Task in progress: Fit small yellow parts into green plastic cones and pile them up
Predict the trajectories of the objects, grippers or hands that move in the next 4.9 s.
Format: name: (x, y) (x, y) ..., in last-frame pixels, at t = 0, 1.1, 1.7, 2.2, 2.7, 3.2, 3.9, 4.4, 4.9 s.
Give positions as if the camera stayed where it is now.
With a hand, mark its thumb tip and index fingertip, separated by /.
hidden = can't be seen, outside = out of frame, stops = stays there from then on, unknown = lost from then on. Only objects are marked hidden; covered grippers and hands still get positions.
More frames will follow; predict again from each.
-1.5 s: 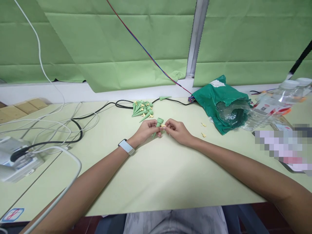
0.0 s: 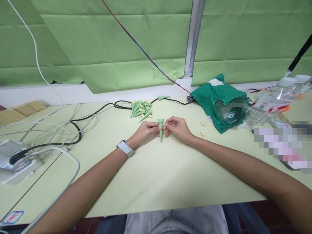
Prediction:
green plastic cone: (161, 128) (146, 112) stops
small yellow plastic part: (165, 125) (150, 114) stops
green plastic cone: (162, 98) (162, 98) (162, 98) (162, 98) (162, 98) (161, 108) (159, 124) stops
left hand: (163, 128)/(165, 131) (144, 112)/(144, 112) (142, 114)/(142, 113) (142, 115)/(142, 113) (151, 128)/(154, 126) (150, 127)/(154, 125) (159, 125)/(160, 119) (158, 126)/(158, 126) (159, 127)/(158, 126)
right hand: (163, 125)/(166, 125) (164, 126)/(163, 125) (164, 127)/(163, 126) (165, 127)/(163, 126) (162, 107)/(158, 107) (163, 103)/(160, 100) (161, 122)/(163, 121) (198, 120)/(199, 121) (202, 119)/(200, 121)

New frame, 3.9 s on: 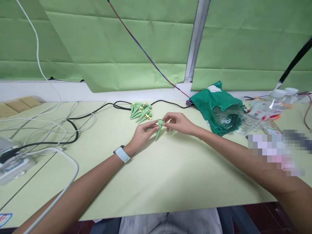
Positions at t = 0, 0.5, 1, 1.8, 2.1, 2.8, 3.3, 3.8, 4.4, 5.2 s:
green plastic cone: (159, 127) (158, 128) (158, 128) (159, 129) (159, 130) (167, 141) (167, 144) (167, 146) (166, 148) (166, 144)
small yellow plastic part: hidden hidden (197, 127) (194, 127) (189, 126) (172, 137) (172, 141) (172, 143) (171, 145) (172, 142)
left hand: (160, 128)/(160, 121) (158, 129)/(158, 128) (159, 130)/(158, 128) (159, 130)/(157, 129) (160, 131)/(156, 130) (168, 140)/(167, 138) (169, 142)/(165, 142) (169, 143)/(165, 143) (169, 146)/(163, 145) (168, 143)/(169, 145)
right hand: (162, 125)/(164, 123) (196, 124)/(197, 125) (200, 124)/(198, 126) (194, 128)/(195, 129) (187, 126)/(188, 127) (173, 139)/(172, 139) (171, 141)/(172, 141) (171, 143)/(171, 143) stops

